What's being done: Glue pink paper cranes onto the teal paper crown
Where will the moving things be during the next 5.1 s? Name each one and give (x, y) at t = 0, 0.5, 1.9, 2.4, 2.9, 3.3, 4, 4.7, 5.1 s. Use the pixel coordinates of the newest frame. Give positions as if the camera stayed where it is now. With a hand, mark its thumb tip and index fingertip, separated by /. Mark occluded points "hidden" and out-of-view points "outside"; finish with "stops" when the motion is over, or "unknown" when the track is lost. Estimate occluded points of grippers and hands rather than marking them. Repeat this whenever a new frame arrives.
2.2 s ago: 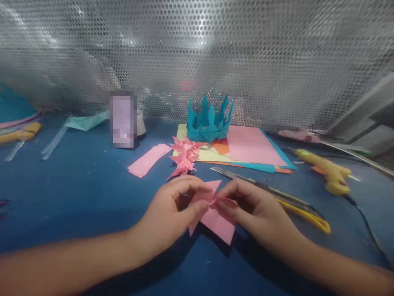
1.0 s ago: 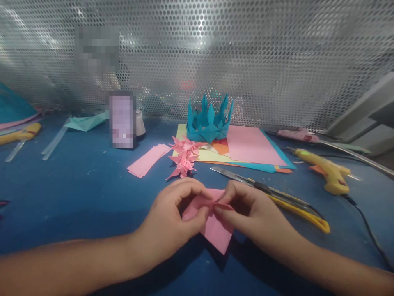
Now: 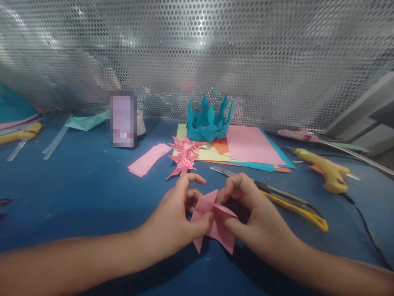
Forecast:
pink origami paper: (214, 220) (214, 223) (203, 199) (203, 201) (203, 203) (204, 205) (204, 202) (204, 204) (213, 213)
left hand: (210, 214)/(206, 188) (210, 217)/(208, 205) (203, 186)/(202, 192) (205, 189)/(201, 193) (209, 192)/(208, 193) (210, 195)/(209, 197) (217, 212)/(210, 200) (216, 213)/(212, 202) (212, 218)/(209, 203)
right hand: (225, 213)/(228, 202) (225, 207)/(227, 199) (227, 211)/(216, 213) (226, 220)/(214, 224) (220, 221)/(212, 228) (216, 223)/(210, 231) (216, 228)/(206, 230) (213, 248)/(207, 232) (228, 211)/(217, 208)

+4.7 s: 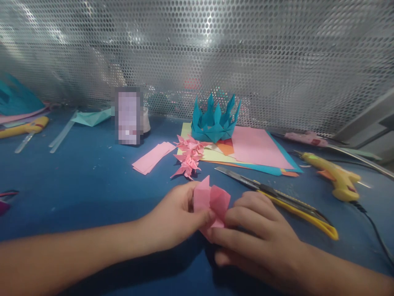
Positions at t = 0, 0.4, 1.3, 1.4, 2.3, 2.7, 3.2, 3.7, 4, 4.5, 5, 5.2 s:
pink origami paper: (211, 206) (219, 216) (222, 215) (223, 215) (222, 220) (222, 222) (220, 216) (219, 205) (221, 209) (218, 213) (218, 217) (211, 204)
left hand: (223, 216)/(218, 204) (218, 220)/(214, 205) (222, 216)/(212, 220) (221, 216)/(210, 220) (221, 215)/(214, 220) (219, 217)/(215, 221) (218, 209)/(211, 215) (217, 199)/(215, 198) (224, 209)/(219, 205) (220, 220)/(210, 213) (222, 220)/(208, 207) (218, 204)/(205, 199)
right hand: (221, 252)/(214, 235) (236, 214)/(225, 210) (227, 207)/(230, 214) (227, 208)/(231, 215) (228, 209)/(228, 219) (225, 209)/(230, 218) (232, 202)/(233, 195) (222, 216)/(222, 188) (225, 214)/(227, 189) (224, 223)/(224, 196) (228, 223)/(223, 197) (227, 228)/(223, 189)

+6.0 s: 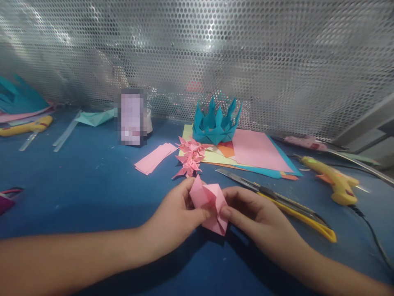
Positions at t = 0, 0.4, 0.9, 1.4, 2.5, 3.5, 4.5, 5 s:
left hand: (218, 208)/(210, 195) (224, 208)/(213, 201) (215, 194)/(209, 198) (213, 191)/(210, 193) (187, 227)/(207, 236) (183, 225)/(196, 234) (206, 216)/(200, 223) (203, 214)/(199, 221)
right hand: (219, 208)/(216, 207) (217, 208)/(216, 208) (223, 198)/(228, 207) (223, 200)/(222, 206) (247, 204)/(225, 217) (240, 220)/(227, 227) (222, 221)/(221, 227) (219, 210)/(223, 219)

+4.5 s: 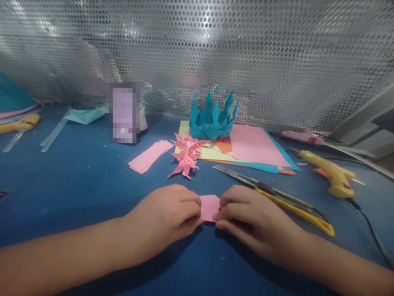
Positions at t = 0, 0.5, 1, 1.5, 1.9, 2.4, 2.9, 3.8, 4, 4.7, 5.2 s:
left hand: (203, 216)/(196, 223) (200, 213)/(196, 221) (198, 213)/(189, 218) (199, 209)/(189, 219) (198, 210)/(188, 217) (197, 210)/(186, 215) (199, 207)/(198, 210) (183, 222)/(190, 230) (180, 223)/(193, 231) (197, 211)/(197, 202) (201, 210)/(204, 213)
right hand: (219, 220)/(219, 227) (217, 208)/(221, 218) (217, 206)/(219, 213) (216, 207)/(220, 213) (217, 208)/(220, 213) (217, 208)/(222, 213) (219, 207)/(220, 213) (234, 217)/(227, 230) (234, 215)/(226, 227) (213, 207)/(206, 197) (216, 197)/(211, 203)

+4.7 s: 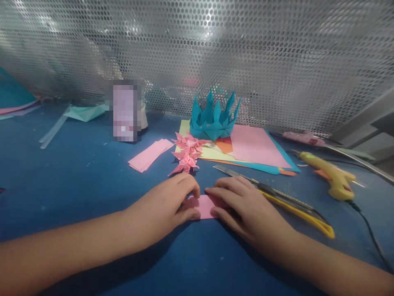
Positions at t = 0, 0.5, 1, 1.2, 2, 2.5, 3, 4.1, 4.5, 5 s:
left hand: (197, 211)/(197, 202) (201, 210)/(204, 213) (198, 213)/(194, 216) (191, 214)/(190, 218) (193, 212)/(187, 220) (195, 209)/(187, 218) (196, 210)/(188, 216) (196, 216)/(201, 222) (194, 219)/(201, 222) (199, 221)/(209, 222)
right hand: (214, 207)/(206, 197) (216, 197)/(212, 203) (224, 212)/(212, 208) (223, 218)/(215, 217) (222, 221)/(219, 227) (227, 218)/(216, 218) (222, 225)/(204, 206) (236, 207)/(219, 201) (222, 204)/(214, 211) (233, 217)/(217, 210)

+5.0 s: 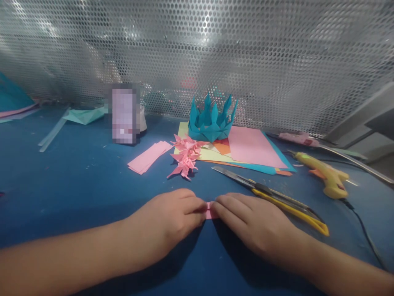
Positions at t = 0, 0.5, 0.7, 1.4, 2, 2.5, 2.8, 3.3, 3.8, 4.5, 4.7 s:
pink origami paper: (209, 210) (209, 211) (209, 210) (207, 210) (208, 211) (210, 211) (207, 210) (210, 209) (209, 203) (212, 203) (212, 205)
left hand: (198, 221)/(207, 221) (201, 219)/(201, 223) (201, 219)/(202, 223) (196, 222)/(200, 225) (194, 224)/(195, 228) (195, 219)/(201, 227) (198, 220)/(200, 225) (204, 216)/(203, 220) (211, 206)/(210, 205) (216, 196)/(209, 203) (218, 196)/(207, 204)
right hand: (230, 216)/(215, 210) (227, 206)/(218, 208) (225, 206)/(220, 211) (226, 222)/(213, 215) (224, 223)/(215, 220) (233, 213)/(229, 222) (232, 212)/(212, 212) (225, 212)/(211, 198) (224, 204)/(216, 204) (225, 204)/(216, 202) (221, 201)/(217, 204)

